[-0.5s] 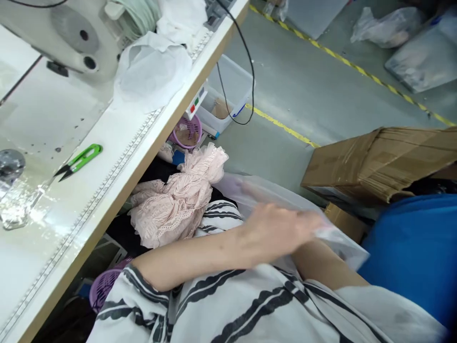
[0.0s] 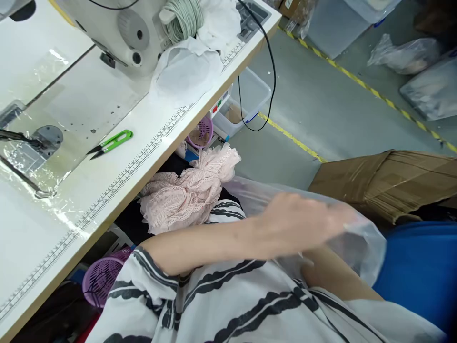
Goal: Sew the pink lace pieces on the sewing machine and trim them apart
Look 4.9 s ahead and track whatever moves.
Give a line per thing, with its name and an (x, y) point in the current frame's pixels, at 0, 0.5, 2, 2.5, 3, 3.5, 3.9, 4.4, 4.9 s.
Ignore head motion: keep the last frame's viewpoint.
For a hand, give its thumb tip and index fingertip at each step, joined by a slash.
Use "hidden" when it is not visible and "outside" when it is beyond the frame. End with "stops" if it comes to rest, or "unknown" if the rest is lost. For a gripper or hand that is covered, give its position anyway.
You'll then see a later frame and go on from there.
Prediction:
pink lace bundle: (189, 191) (189, 191) hidden (302, 176) (251, 194) (233, 209) hidden hidden hidden
clear plastic bag: (336, 229) (256, 193) hidden (276, 205) (281, 189) (228, 199) stops
purple paper ticket: hidden (248, 183) hidden hidden (231, 187) (181, 175) (103, 177) (98, 197) (64, 196)
smartphone: hidden hidden hidden hidden hidden hidden hidden (196, 77) (181, 71)
white cloth piece: (187, 71) (187, 71) (187, 71) (187, 71) (187, 71) (187, 71) (180, 76) (223, 27) (226, 31)
left hand: (330, 216)/(335, 219) (243, 158)/(240, 146) unknown

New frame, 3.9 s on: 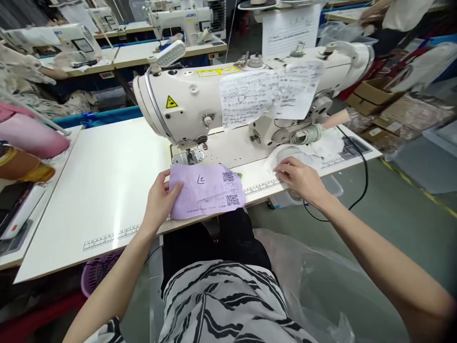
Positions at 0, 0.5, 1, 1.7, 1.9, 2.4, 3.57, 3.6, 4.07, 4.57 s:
purple paper ticket: (206, 190) (187, 198) (191, 191) (189, 192) (189, 193) (191, 192) stops
smartphone: hidden (293, 160) (294, 158) (311, 195) (296, 205) (256, 222) (240, 248) (241, 249) (248, 246) (243, 252)
white cloth piece: (287, 158) (328, 143) stops
left hand: (184, 181)/(176, 172) (170, 181)/(162, 169) (184, 202)/(184, 182) (194, 218)/(197, 200) (197, 220)/(201, 203) (212, 228)/(215, 209) (232, 237)/(222, 209) (233, 237)/(223, 209) (229, 235)/(222, 208) (239, 229)/(229, 200)
right hand: (279, 172)/(274, 173) (332, 147)/(326, 146) (285, 176)/(283, 160) (310, 203)/(301, 193) (297, 216)/(285, 198) (274, 206)/(238, 215) (246, 257)/(234, 240) (247, 261)/(235, 241) (254, 258)/(239, 234) (250, 259)/(234, 239)

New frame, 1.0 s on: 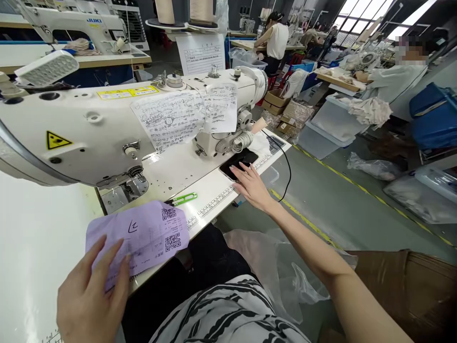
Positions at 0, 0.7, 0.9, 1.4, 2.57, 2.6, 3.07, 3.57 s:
smartphone: (239, 164) (260, 193) (252, 206) (223, 237) (216, 275) (216, 275) (222, 268) (219, 279)
left hand: (129, 259)/(119, 237) (152, 271)/(146, 250) (156, 271)/(153, 251) (176, 274)/(174, 251) (202, 275)/(184, 243) (203, 274)/(184, 242) (198, 275)/(183, 244) (206, 262)/(188, 232)
right hand: (235, 183)/(230, 168) (261, 202)/(252, 194) (254, 220)/(241, 204) (234, 217)/(203, 240) (222, 287)/(206, 271) (224, 291)/(208, 272) (230, 284)/(209, 262) (226, 288)/(205, 271)

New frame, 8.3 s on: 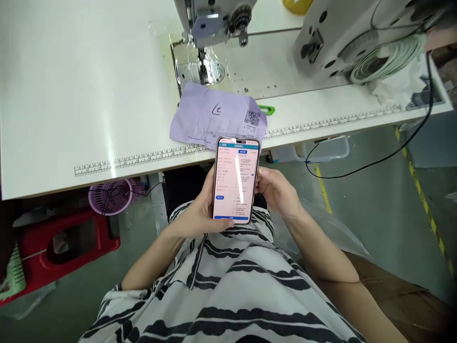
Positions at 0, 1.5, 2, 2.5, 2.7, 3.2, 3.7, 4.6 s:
purple paper ticket: (218, 118) (228, 131) (375, 222) (317, 267) (361, 239) hidden hidden hidden
smartphone: (236, 180) (175, 167) (190, 157) (214, 159) (224, 159) (250, 161) (296, 158) (284, 145)
left hand: (238, 224)/(225, 157) (179, 193)/(167, 147) (186, 175)/(182, 140) unknown
right hand: (256, 168)/(248, 187) (239, 159)/(224, 155) (384, 256)/(367, 249) (338, 271)/(332, 270) (356, 252)/(341, 243) (318, 223)/(307, 221) (297, 170)/(297, 140) (267, 187)/(286, 144)

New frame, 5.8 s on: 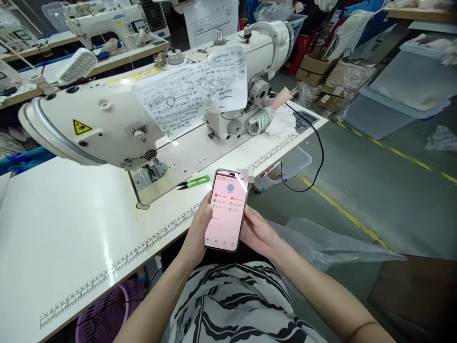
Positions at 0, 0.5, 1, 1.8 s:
smartphone: (226, 211) (246, 171) (254, 149) (240, 152)
left hand: (210, 202)/(222, 187) (243, 149)/(248, 164) (235, 172)/(230, 159) (207, 193)/(201, 170)
right hand: (242, 204)/(235, 208) (254, 173)/(249, 174) (260, 154)/(261, 156) (313, 269)/(332, 255)

